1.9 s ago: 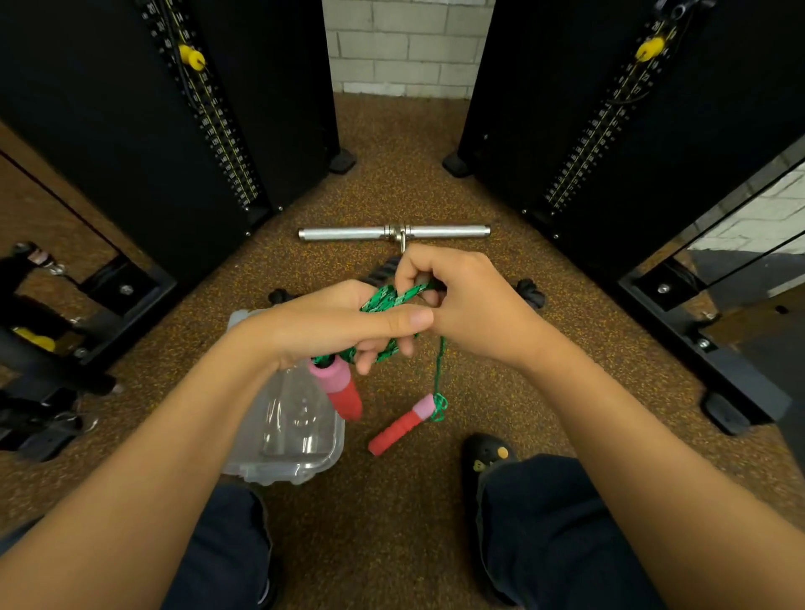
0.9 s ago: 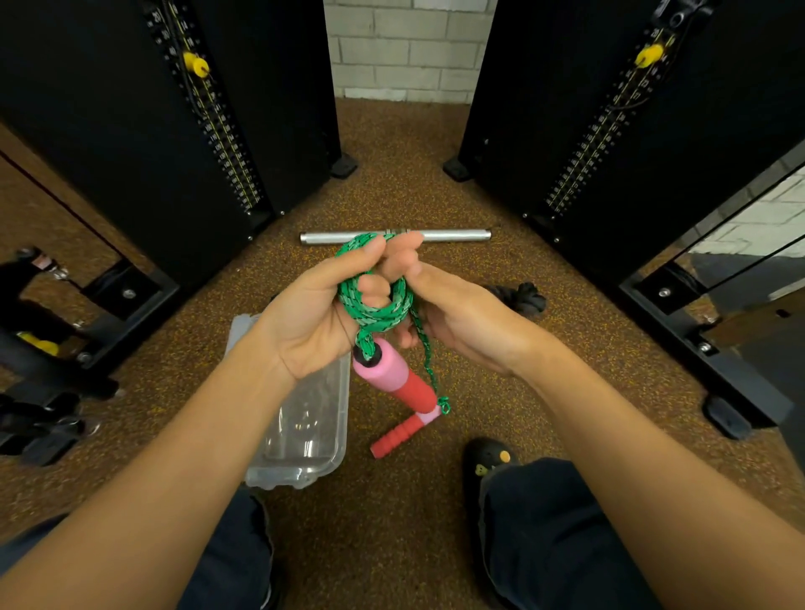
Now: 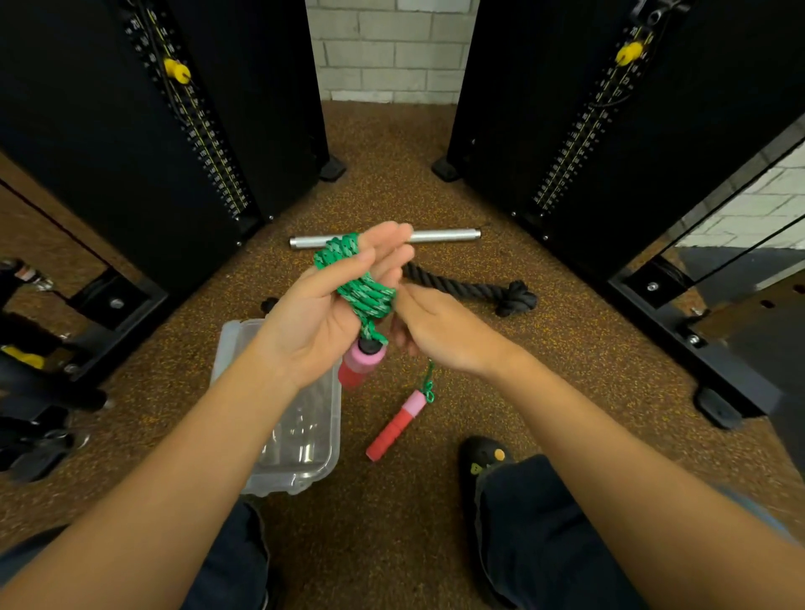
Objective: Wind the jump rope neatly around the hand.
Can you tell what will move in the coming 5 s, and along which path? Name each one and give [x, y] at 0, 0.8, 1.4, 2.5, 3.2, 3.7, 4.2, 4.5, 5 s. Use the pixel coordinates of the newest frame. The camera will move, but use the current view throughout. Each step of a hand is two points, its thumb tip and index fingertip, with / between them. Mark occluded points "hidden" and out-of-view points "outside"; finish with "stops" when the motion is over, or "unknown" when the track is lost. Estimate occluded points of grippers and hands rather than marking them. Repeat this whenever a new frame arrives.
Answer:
green jump rope with red and pink handles: [362, 296] [365, 342] [378, 327] [384, 336] [361, 288] [362, 265] [366, 315] [351, 307] [358, 289]
left hand: [375, 260]/[401, 229] [412, 277]/[405, 351] [378, 253]/[395, 262] [413, 273]/[423, 353] [336, 219]/[391, 216] [396, 262]/[399, 288] [406, 333]/[408, 336] [386, 293]/[396, 299] [391, 301]/[406, 282]
right hand: [384, 282]/[377, 327] [381, 325]/[398, 316] [398, 279]/[407, 307] [396, 299]/[402, 270] [385, 311]/[394, 325] [379, 324]/[371, 317] [384, 309]/[386, 301] [404, 303]/[389, 281] [416, 306]/[404, 285]

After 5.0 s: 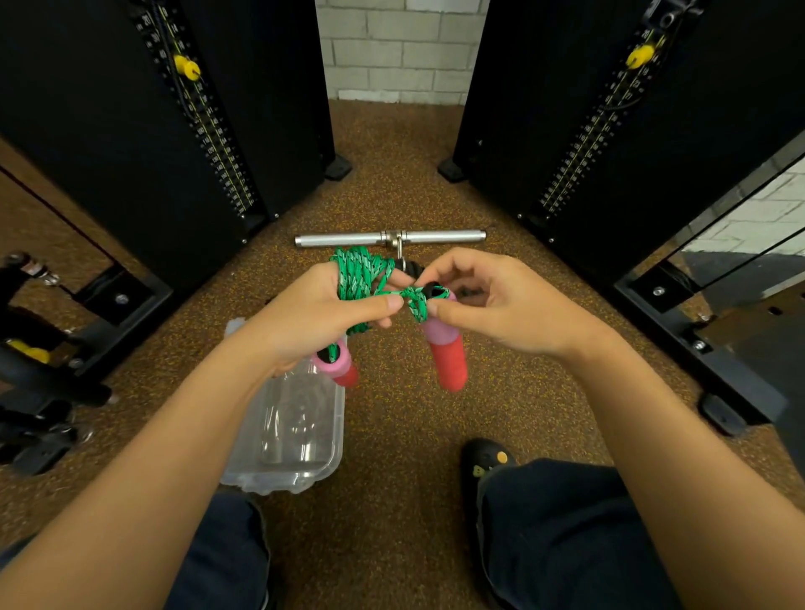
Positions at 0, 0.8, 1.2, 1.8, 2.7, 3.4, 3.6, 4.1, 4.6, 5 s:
green jump rope with red and pink handles: [367, 289] [356, 282] [364, 297] [384, 346] [375, 346] [357, 346] [344, 357] [292, 341] [152, 367] [129, 376]
left hand: [400, 302]/[415, 283] [392, 294]/[392, 292] [409, 299]/[414, 309] [419, 328]/[403, 347] [396, 328]/[403, 353] [383, 311]/[369, 288] [367, 331]/[372, 289] [314, 380]/[317, 285] [245, 337]/[289, 291] [178, 305]/[228, 302]
right hand: [425, 307]/[413, 286] [420, 310]/[413, 292] [387, 322]/[386, 300] [399, 280]/[378, 272] [370, 329]/[358, 287] [355, 319]/[366, 287] [354, 321]/[357, 293] [328, 275]/[331, 260] [231, 281]/[235, 281] [168, 309]/[192, 301]

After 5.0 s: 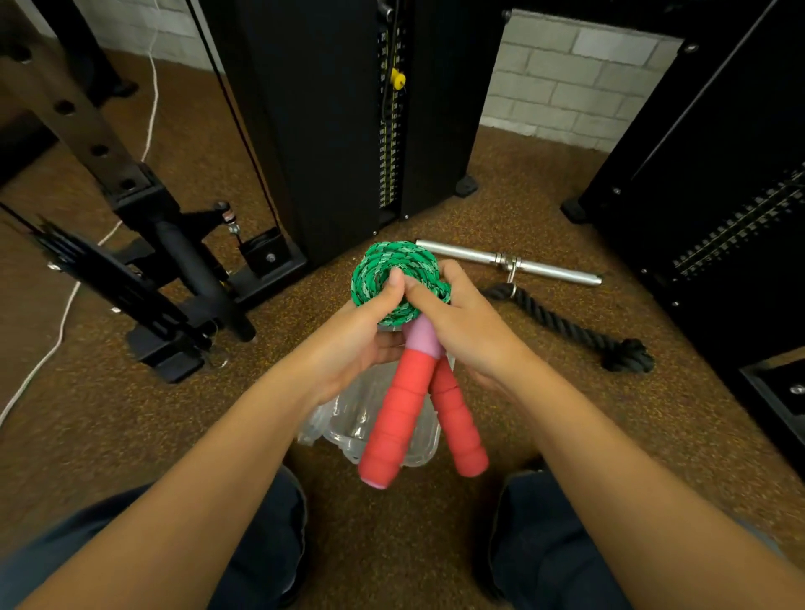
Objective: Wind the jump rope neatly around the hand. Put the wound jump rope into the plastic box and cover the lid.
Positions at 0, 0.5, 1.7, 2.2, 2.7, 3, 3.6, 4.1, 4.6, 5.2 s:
green jump rope with red and pink handles: [410, 321] [377, 314] [392, 363] [389, 363] [386, 353] [380, 357] stops
clear plastic lid with handle: [317, 421] [317, 421] [317, 421] [317, 421] [317, 421] [317, 421] [324, 345] [353, 330] [380, 355] [380, 363]
left hand: [408, 274]/[429, 283] [426, 341]/[410, 311] [406, 404]/[386, 398] [394, 410]/[376, 404] [391, 385]/[382, 384] [367, 296]/[376, 288] [308, 332]/[313, 323] [321, 342]/[304, 327] [344, 357]/[338, 358] [341, 379]/[332, 383]
right hand: [398, 276]/[402, 274] [386, 284]/[397, 287] [396, 360]/[418, 362] [408, 354]/[409, 365] [413, 356]/[413, 355] [380, 346]/[378, 354] [328, 380]/[342, 373] [398, 380]/[402, 366] [442, 396]/[450, 391] [434, 408]/[438, 419]

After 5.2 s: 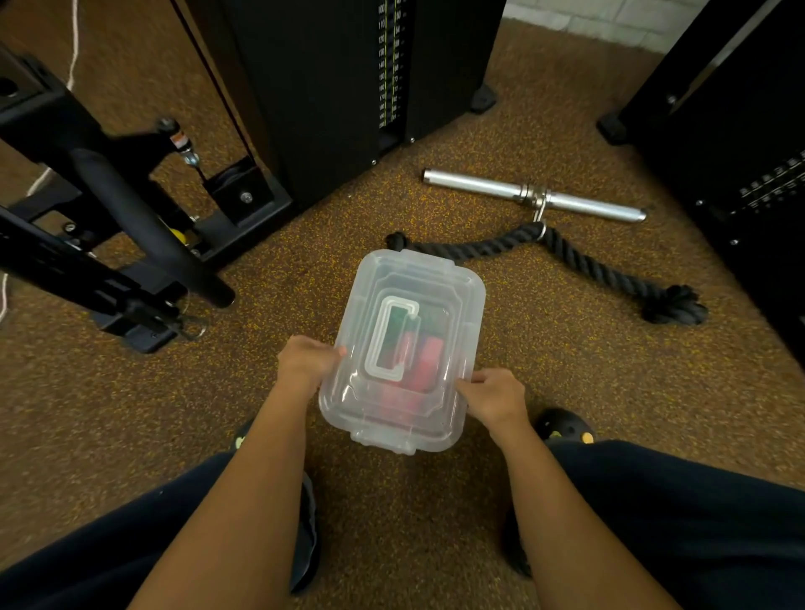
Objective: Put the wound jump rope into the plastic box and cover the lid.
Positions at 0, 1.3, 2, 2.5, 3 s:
clear plastic box: [404, 358] [415, 357] [414, 375] stops
clear plastic lid with handle: [402, 348] [415, 353] [414, 368] stops
left hand: [344, 349]/[333, 353] [368, 379]/[346, 394] [351, 346]/[337, 350] [343, 343]/[320, 349] [338, 345]/[316, 351]
right hand: [460, 382]/[464, 393] [454, 286]/[488, 275] [475, 346]/[517, 361] [478, 348]/[508, 359] [490, 351]/[522, 340]

